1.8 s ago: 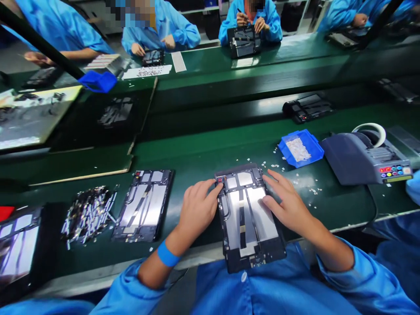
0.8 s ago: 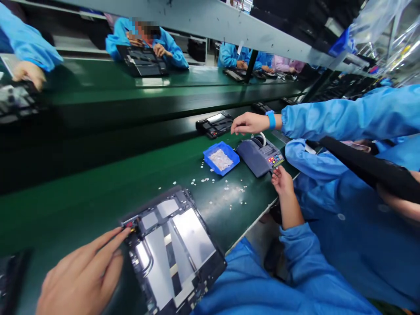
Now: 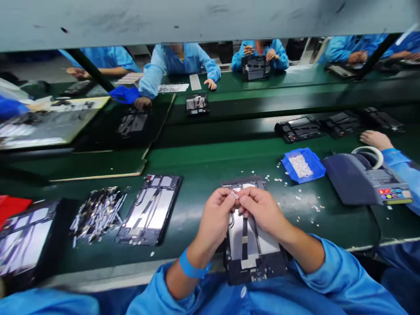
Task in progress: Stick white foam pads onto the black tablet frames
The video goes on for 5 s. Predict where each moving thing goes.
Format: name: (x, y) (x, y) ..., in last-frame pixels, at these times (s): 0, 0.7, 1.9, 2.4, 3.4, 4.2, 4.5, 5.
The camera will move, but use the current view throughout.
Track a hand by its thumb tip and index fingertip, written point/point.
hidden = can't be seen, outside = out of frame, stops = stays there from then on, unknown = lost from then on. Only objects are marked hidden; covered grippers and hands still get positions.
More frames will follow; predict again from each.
black tablet frame: (253, 236) (253, 236) (253, 236) (253, 236) (253, 226) (158, 220) stops
small strip of tape: (236, 196) (227, 187) (230, 188) hidden hidden hidden hidden hidden
left hand: (234, 194)/(232, 195) (222, 199)/(225, 202) (228, 187)/(229, 191) (228, 188)/(223, 184) (229, 226)/(226, 207) (167, 200)/(173, 191) (226, 186)/(238, 188) (227, 193)/(229, 193)
right hand: (237, 196)/(234, 199) (242, 192)/(234, 188) (242, 191)/(235, 188) (242, 190)/(235, 187) (270, 208)/(267, 198) (255, 184)/(250, 180) (256, 185)/(251, 180) (232, 188)/(229, 188)

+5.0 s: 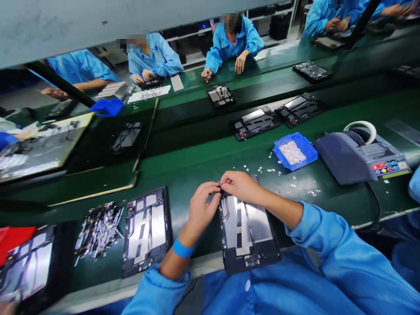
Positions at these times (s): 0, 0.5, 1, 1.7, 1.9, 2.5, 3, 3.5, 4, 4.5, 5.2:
small strip of tape: hidden hidden hidden hidden hidden hidden hidden hidden hidden (371, 181) (226, 193)
left hand: (217, 193)/(220, 193) (218, 191)/(214, 190) (215, 187)/(210, 185) (219, 192)/(212, 189) (218, 189)/(212, 188) (209, 192)/(214, 187) (215, 194)/(224, 187) (211, 185)/(220, 179) (226, 180)/(220, 184) (219, 178)/(216, 179) (221, 190)/(220, 192)
right hand: (223, 186)/(219, 187) (223, 189)/(222, 189) (283, 156)/(283, 158) (226, 188)/(226, 191) (245, 174)/(243, 176) (226, 179)/(230, 187) (226, 181)/(229, 186) (231, 192)/(222, 192) (332, 183)/(330, 184) (382, 171)/(387, 185) (231, 192)/(228, 193)

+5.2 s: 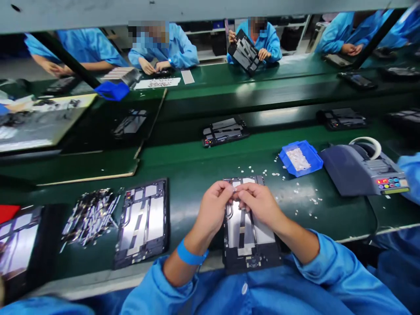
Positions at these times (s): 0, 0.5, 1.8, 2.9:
small strip of tape: (234, 191) (229, 183) stops
right hand: (240, 191)/(236, 192) (239, 184)/(233, 181) (241, 185)/(235, 183) (241, 185)/(236, 184)

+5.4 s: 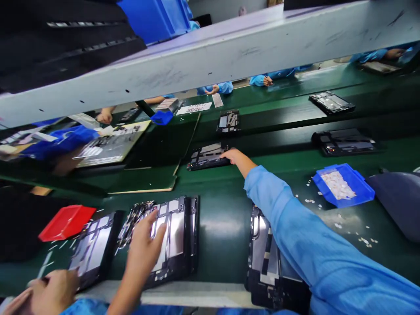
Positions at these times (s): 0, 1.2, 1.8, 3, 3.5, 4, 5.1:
black tablet frame: (209, 157) (288, 268) stops
left hand: (170, 224)/(164, 214) (255, 245)/(250, 221) (256, 223)/(262, 227) (255, 226)/(254, 223) (253, 218)/(247, 213) (255, 223)/(251, 220) (249, 223)/(255, 215)
right hand: (217, 145)/(219, 145) (313, 283)/(311, 247) (266, 218)/(260, 217) (263, 221)/(260, 222) (346, 188)/(346, 192) (261, 223)/(260, 227) (262, 209)/(266, 218)

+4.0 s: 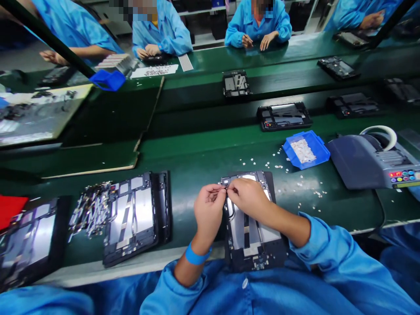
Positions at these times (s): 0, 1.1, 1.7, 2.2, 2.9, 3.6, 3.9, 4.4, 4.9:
small strip of tape: hidden hidden hidden hidden hidden hidden (380, 187) (321, 195) (239, 184)
left hand: (223, 190)/(220, 188) (218, 191)/(224, 184) (220, 190)/(228, 184) (217, 188)/(224, 182) (216, 191)/(228, 185) (235, 176)/(228, 181) (233, 171)/(228, 176) (233, 186)/(228, 183) (239, 189)/(237, 184)
right hand: (231, 190)/(230, 194) (232, 178)/(236, 185) (232, 179)/(235, 185) (232, 178)/(235, 184) (237, 187)/(231, 187) (353, 191)/(349, 191) (403, 183)/(397, 192) (318, 198)/(320, 202) (243, 184)/(242, 189)

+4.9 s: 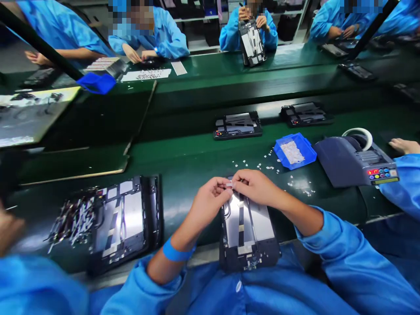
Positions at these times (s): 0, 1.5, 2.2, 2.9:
left hand: (230, 189)/(228, 185) (224, 177)/(225, 182) (224, 180)/(222, 174) (221, 179)/(220, 173)
right hand: (234, 184)/(233, 189) (237, 180)/(230, 179) (237, 180)/(231, 178) (247, 173)/(235, 167)

